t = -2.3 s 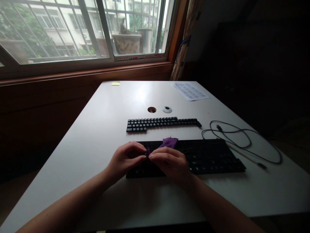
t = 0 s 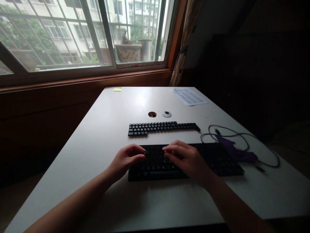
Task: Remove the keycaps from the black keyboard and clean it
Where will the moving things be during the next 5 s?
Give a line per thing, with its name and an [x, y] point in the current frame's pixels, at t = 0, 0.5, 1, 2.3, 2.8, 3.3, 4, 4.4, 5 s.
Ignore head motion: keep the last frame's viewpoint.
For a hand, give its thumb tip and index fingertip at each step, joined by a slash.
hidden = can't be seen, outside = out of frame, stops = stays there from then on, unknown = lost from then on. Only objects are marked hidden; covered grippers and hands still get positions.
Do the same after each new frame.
purple cleaning cloth: [236, 153] [236, 153] [236, 153] [236, 153] [236, 153] [236, 153] [237, 149] hidden [191, 163]
black keycap: [147, 154] [148, 156] [148, 158] [149, 157] [148, 158] [149, 158] [150, 158] [149, 159] [150, 161]
left hand: [145, 157]/[145, 153] [147, 158]/[144, 155] [147, 160]/[146, 156] [146, 162]/[147, 157] [145, 161]/[146, 157] [146, 162]/[146, 158] [147, 162]/[147, 158] [148, 163]/[147, 159] [148, 165]/[148, 161]
right hand: [168, 155]/[164, 151] [152, 159]/[148, 155] [152, 163]/[147, 158] [152, 161]/[150, 156] [159, 155]/[155, 151] [229, 140]/[232, 140] [235, 142]/[237, 142] [217, 143]/[217, 143] [157, 160]/[157, 159]

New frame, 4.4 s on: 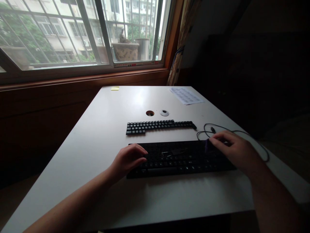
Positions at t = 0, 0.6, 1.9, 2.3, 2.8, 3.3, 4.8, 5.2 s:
purple cleaning cloth: [213, 148] [187, 159] [179, 156] stops
black keycap: [147, 157] [148, 158] [149, 169] [148, 168] [149, 168] [149, 168] stops
left hand: [146, 160]/[145, 156] [146, 162]/[146, 158] [147, 173]/[145, 170] [147, 173]/[144, 170] [147, 172]/[145, 169] [148, 172]/[146, 170] [148, 173]/[146, 171] [148, 175]/[147, 172]
right hand: [211, 140]/[212, 140] [155, 157]/[154, 156] [158, 173]/[152, 171] [157, 172]/[150, 168] [159, 171]/[155, 166] [156, 172]/[150, 168] [156, 173]/[150, 168] [158, 173]/[153, 171]

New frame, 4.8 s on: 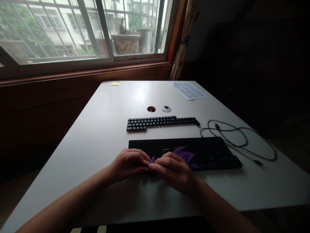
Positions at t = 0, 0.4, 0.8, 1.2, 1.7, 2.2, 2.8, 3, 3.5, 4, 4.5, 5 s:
left hand: [149, 171]/[146, 168] [149, 173]/[147, 170] [147, 172]/[146, 169] [149, 173]/[147, 170] [145, 168]/[144, 166] [148, 170]/[147, 168] [146, 167]/[145, 164] [147, 166]/[147, 163] [148, 167]/[149, 160] [147, 166]/[149, 154] [148, 166]/[149, 156] [146, 166]/[148, 152]
right hand: [157, 171]/[151, 166] [159, 171]/[154, 169] [162, 168]/[157, 165] [157, 171]/[151, 169] [160, 169]/[155, 168] [158, 170]/[153, 168] [161, 165]/[156, 163] [160, 166]/[156, 163] [158, 167]/[154, 164] [159, 164]/[155, 162] [157, 165]/[155, 162] [160, 165]/[157, 162]

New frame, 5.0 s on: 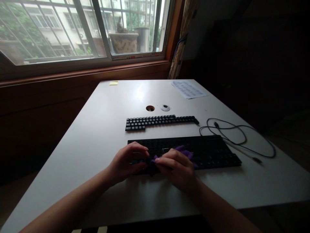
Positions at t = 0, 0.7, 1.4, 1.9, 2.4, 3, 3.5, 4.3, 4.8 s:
left hand: [146, 166]/[147, 152] [147, 165]/[149, 150] [147, 160]/[147, 155] [150, 164]/[148, 158] [149, 163]/[149, 160] [149, 164]/[149, 161] [149, 165]/[149, 161] [146, 160]/[146, 156] [148, 163]/[148, 160]
right hand: [159, 164]/[156, 162] [157, 161]/[154, 159] [154, 162]/[151, 157] [154, 165]/[150, 160] [156, 164]/[150, 162] [158, 167]/[152, 166] [157, 166]/[155, 166] [159, 161]/[159, 160] [155, 166]/[149, 160]

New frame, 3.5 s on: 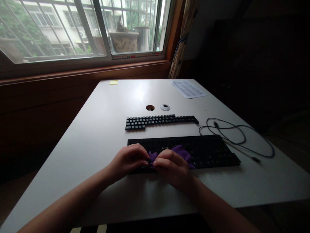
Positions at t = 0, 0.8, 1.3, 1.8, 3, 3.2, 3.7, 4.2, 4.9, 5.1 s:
left hand: [148, 164]/[149, 160] [146, 159]/[145, 155] [147, 162]/[148, 160] stops
right hand: [157, 165]/[154, 165] [159, 160]/[159, 159] [155, 165]/[149, 159] [158, 166]/[152, 164] [157, 166]/[151, 161] [157, 166]/[151, 163] [156, 167]/[149, 162] [158, 168]/[153, 166] [157, 168]/[151, 162] [156, 168]/[150, 163]

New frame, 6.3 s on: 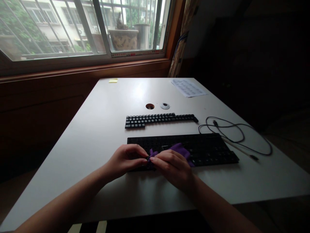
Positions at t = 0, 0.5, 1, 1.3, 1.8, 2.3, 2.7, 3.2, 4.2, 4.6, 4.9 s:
purple cleaning cloth: [177, 150] [176, 148] [177, 148] [178, 149] [177, 148] [171, 148] [231, 129] [226, 133] [229, 135] stops
black keycap: [148, 158] [150, 159] [149, 160] [147, 159] [149, 159] [143, 149] [144, 147] [144, 147] [146, 144] [150, 127] [149, 128]
left hand: [146, 163]/[147, 158] [147, 163]/[147, 159] [147, 164]/[147, 160] [146, 162]/[146, 159] [147, 162]/[147, 158] [140, 152]/[141, 145] [141, 149]/[143, 144] [143, 149]/[143, 146] [143, 148]/[143, 145] [136, 142]/[139, 142] [136, 143]/[140, 144]
right hand: [157, 165]/[151, 160] [157, 167]/[153, 164] [159, 164]/[155, 160] [154, 166]/[150, 158] [158, 164]/[153, 161] [177, 147]/[176, 143] [257, 122]/[270, 116] [213, 127]/[212, 124] [152, 144]/[149, 141] [152, 129]/[150, 127] [151, 129]/[150, 127]

